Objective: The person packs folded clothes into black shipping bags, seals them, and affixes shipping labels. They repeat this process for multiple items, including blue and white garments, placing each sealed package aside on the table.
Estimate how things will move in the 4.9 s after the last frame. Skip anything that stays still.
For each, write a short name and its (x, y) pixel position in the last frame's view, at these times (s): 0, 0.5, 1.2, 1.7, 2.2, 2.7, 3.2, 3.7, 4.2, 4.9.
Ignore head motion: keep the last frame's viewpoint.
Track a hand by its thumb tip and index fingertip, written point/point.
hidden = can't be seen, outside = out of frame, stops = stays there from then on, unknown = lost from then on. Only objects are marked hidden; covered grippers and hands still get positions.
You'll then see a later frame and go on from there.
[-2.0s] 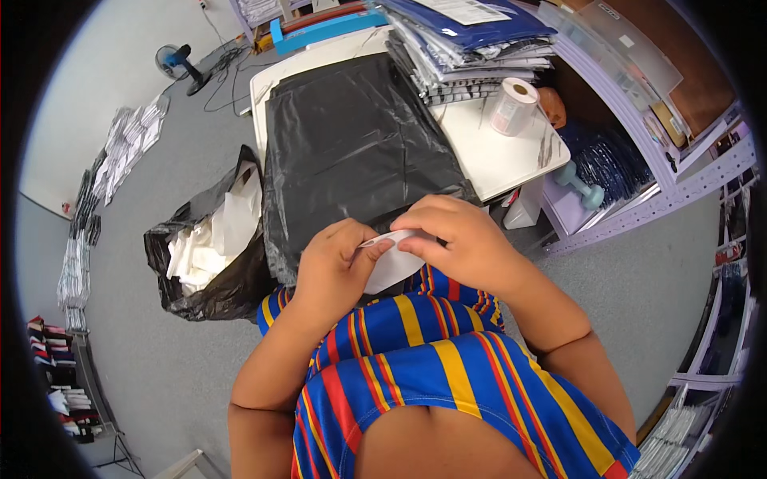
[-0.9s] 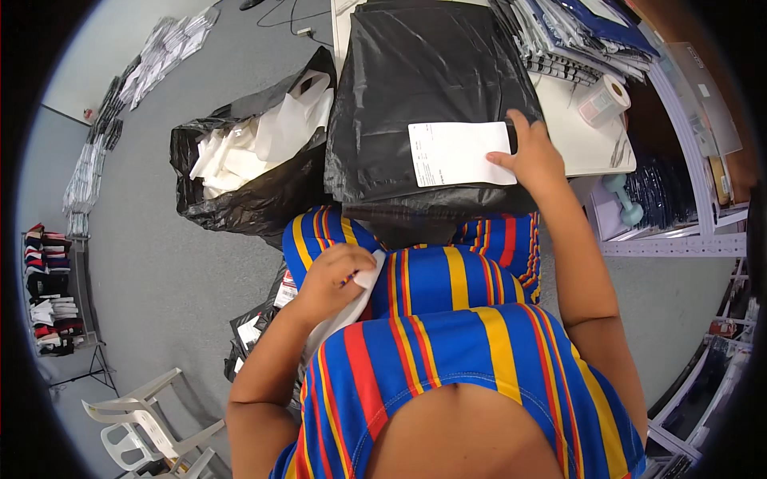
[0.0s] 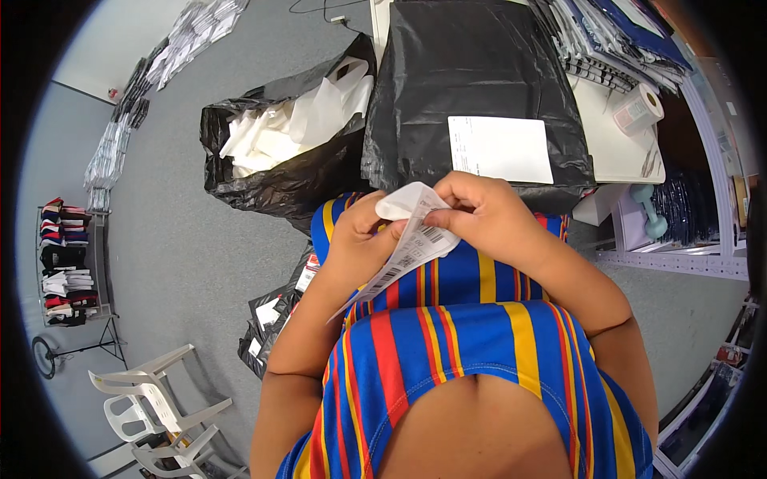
black shipping bag: (471, 90) (471, 90) (471, 90) (471, 90) (471, 90) (477, 96) (489, 80) (474, 112) (467, 119) (493, 102)
white packing slip label: (500, 148) (500, 148) (500, 148) (500, 148) (500, 148) (500, 148) (518, 131) hidden hidden hidden
barcode shipping label: (410, 249) (522, 124) (681, 127) (654, 125) (639, 113) (642, 124) (689, 128) (567, 0) (458, 52) (462, 68)
translucent label backing paper: (401, 204) (371, 139) (313, 103) (338, 89) stops
black trash bag of paper scraps: (288, 138) (288, 138) (288, 138) (290, 134) (284, 114) stops
left hand: (411, 224)/(415, 212) (284, 171)/(282, 159) (259, 120)/(257, 100) (258, 77)/(259, 69) (355, 91)/(352, 67) (471, 190)/(476, 172) (471, 159)/(481, 154) (431, 46)/(435, 42) (418, 57)/(413, 46) (453, 73)/(453, 54)
right hand: (431, 222)/(434, 209) (576, 122)/(582, 128) (706, 180)/(707, 176) (691, 175)/(691, 171) (675, 161)/(678, 160) (670, 169)/(674, 166) (701, 179)/(703, 172) (579, 18)/(573, 14) (492, 57)/(495, 58) (546, 84)/(560, 75)

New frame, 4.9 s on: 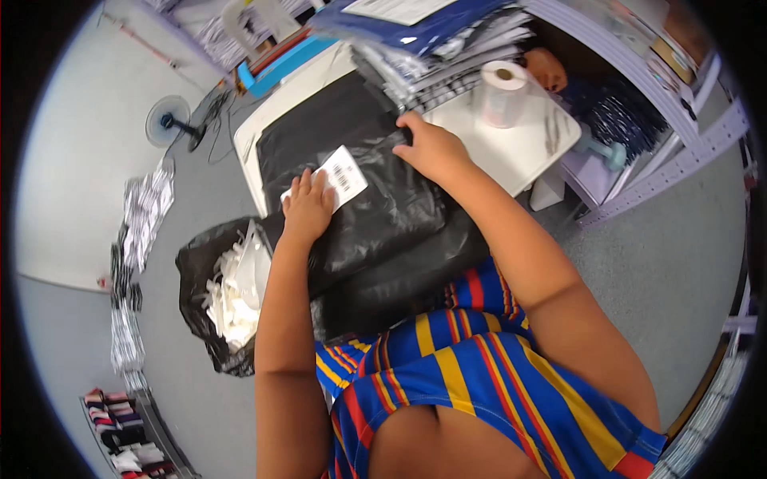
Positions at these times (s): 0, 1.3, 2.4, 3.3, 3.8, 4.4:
black shipping bag: (366, 204) (356, 194) (356, 194) (340, 214) (294, 432) hidden
barcode shipping label: (333, 181) (329, 186) (329, 186) (312, 196) (265, 445) hidden
roll of stickers: (501, 93) (498, 110) stops
red warning sticker: hidden (520, 127) (367, 148) (363, 154) (267, 398) hidden
barcode shipping label: (395, 7) (395, 7) (395, 7) (395, 7) (395, 7) (364, 31)
left hand: (329, 192)/(321, 172) (509, 124)/(505, 102) (308, 175)/(306, 163) (282, 163)/(278, 165) (223, 443)/(216, 435) (326, 279)/(319, 255)
right hand: (400, 149)/(410, 127) (514, 127)/(518, 111) (409, 163)/(390, 158) (370, 150)/(366, 121) (409, 174)/(407, 152) (393, 48)/(370, 35)

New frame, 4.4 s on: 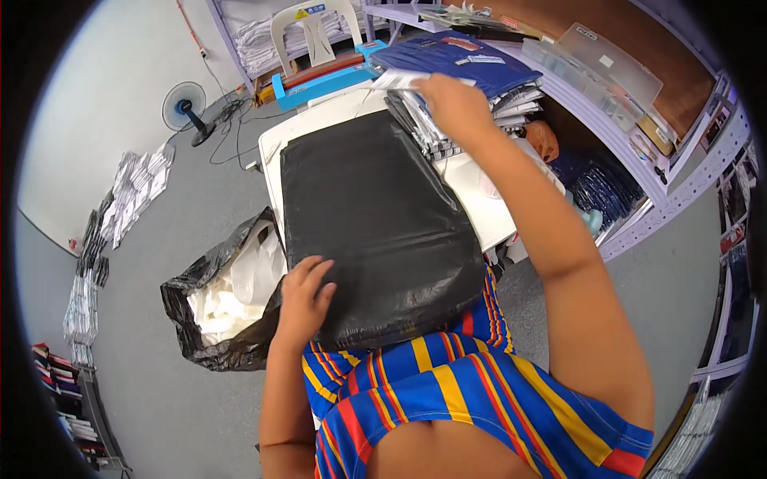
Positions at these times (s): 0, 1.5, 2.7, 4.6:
blue garment in clear plastic: (455, 62) (496, 39) (400, 351) hidden
black shipping bag: (374, 228) (361, 216) (339, 209) (284, 147)
barcode shipping label: (413, 80) (535, 193) stops
left hand: (329, 287)/(327, 263) (327, 329)/(325, 316) (314, 302)/(307, 281) (72, 149)/(86, 114)
right hand: (431, 100)/(416, 85) outside (467, 329)/(447, 323) outside

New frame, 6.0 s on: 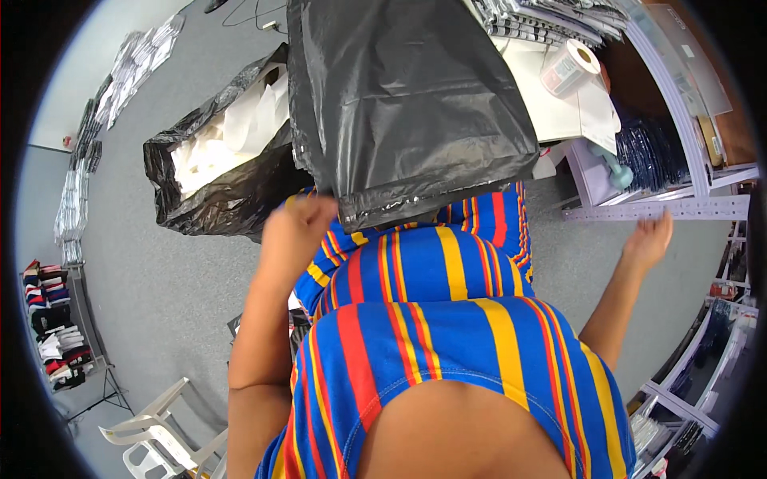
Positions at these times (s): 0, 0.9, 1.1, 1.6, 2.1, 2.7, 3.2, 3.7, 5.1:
black shipping bag: (401, 102) (401, 102) (401, 102) (412, 110) (412, 93) (394, 72) stops
white packing slip label: hidden hidden hidden hidden hidden (536, 126) (408, 200) (532, 102) (432, 124)
barcode shipping label: (598, 117) (598, 117) (598, 117) (598, 117) (598, 117) (544, 125) (413, 200) (294, 307) (332, 238)
translucent label backing paper: hidden hidden hidden hidden hidden hidden (404, 201) (353, 239) (267, 176)
left hand: (337, 213)/(340, 200) (159, 167)/(153, 155) (303, 197)/(318, 182) (324, 203)/(329, 189) (321, 185)/(310, 193) (489, 114)/(477, 103) (411, 184)/(381, 179) (313, 269)/(307, 268) (300, 190)/(324, 172)
right hand: (663, 214)/(658, 206) (588, 133)/(597, 114) (551, 159)/(558, 133) (536, 155)/(529, 137) (536, 139)/(540, 131) (572, 174)/(570, 156) (418, 182)/(423, 157) (553, 105)/(552, 106) (341, 202)/(312, 127)

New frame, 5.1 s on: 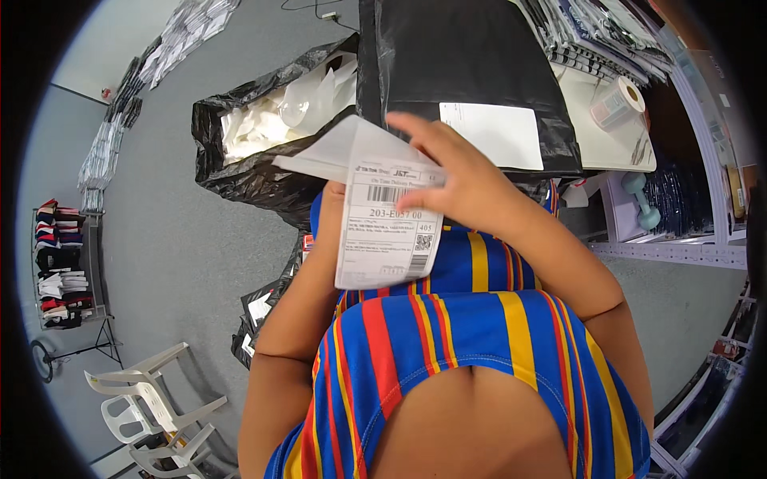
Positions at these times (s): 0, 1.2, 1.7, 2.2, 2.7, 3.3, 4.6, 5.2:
black shipping bag: (461, 72) (461, 72) (464, 64) (475, 65) (444, 64) (450, 73) (474, 36) (474, 36)
white packing slip label: (494, 134) (494, 134) (502, 112) hidden hidden hidden hidden hidden
barcode shipping label: (389, 222) (627, 94) (613, 88) outside (455, 13) outside (474, 16) (474, 16)
translucent label backing paper: (326, 153) (314, 96) stops
left hand: (362, 171)/(386, 160) (433, 170)/(448, 132) (466, 131)/(468, 129) (438, 24)/(440, 15) outside (431, 24)/(428, 21) (578, 80)/(591, 73) (615, 114)/(622, 100)
right hand: (405, 189)/(394, 113) (653, 129)/(648, 114) (651, 145)/(652, 120) outside (486, 10)/(483, 8) outside (634, 126)/(643, 125) (614, 125)/(623, 122)

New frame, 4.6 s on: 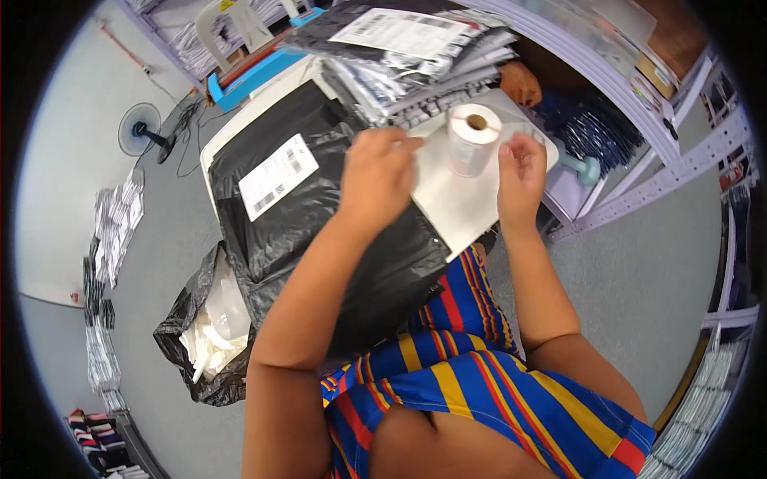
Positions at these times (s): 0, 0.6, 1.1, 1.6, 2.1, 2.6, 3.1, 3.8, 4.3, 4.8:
black shipping bag: (288, 192) (288, 192) (288, 192) (288, 192) (303, 196) (206, 226) (287, 475) (254, 460) stops
barcode shipping label: (278, 176) (278, 176) (278, 176) (278, 176) (281, 175) (195, 190) (283, 468) hidden hidden hidden
red warning sticker: hidden (477, 160) (514, 151) (314, 143) (327, 139) (258, 139) (319, 466) hidden hidden hidden
folded shipping label sheet: (399, 30) (399, 30) (399, 30) (399, 30) (399, 30) (399, 30) (399, 30) (377, 49) (515, 162) (509, 183)
black printed garment in clear plastic: (389, 34) (389, 34) (389, 34) (389, 34) (389, 34) (389, 34) (389, 34) (389, 34) (389, 34) (343, 48)
left hand: (410, 158)/(419, 139) (471, 156)/(472, 132) (438, 141)/(466, 126) (266, 162)/(264, 149) (247, 200)/(220, 197) (131, 227)/(134, 213) (212, 473)/(200, 465) (306, 258)/(292, 232) (288, 251)/(277, 228) (306, 359)/(303, 347)
right hand: (500, 150)/(509, 139) (480, 162)/(489, 148) (531, 154)/(530, 152) (356, 148)/(331, 142) (350, 139)/(332, 137) (337, 157)/(330, 137) (337, 208)/(332, 182) (399, 64)/(398, 42) (530, 152)/(540, 125) (353, 47)/(368, 39)

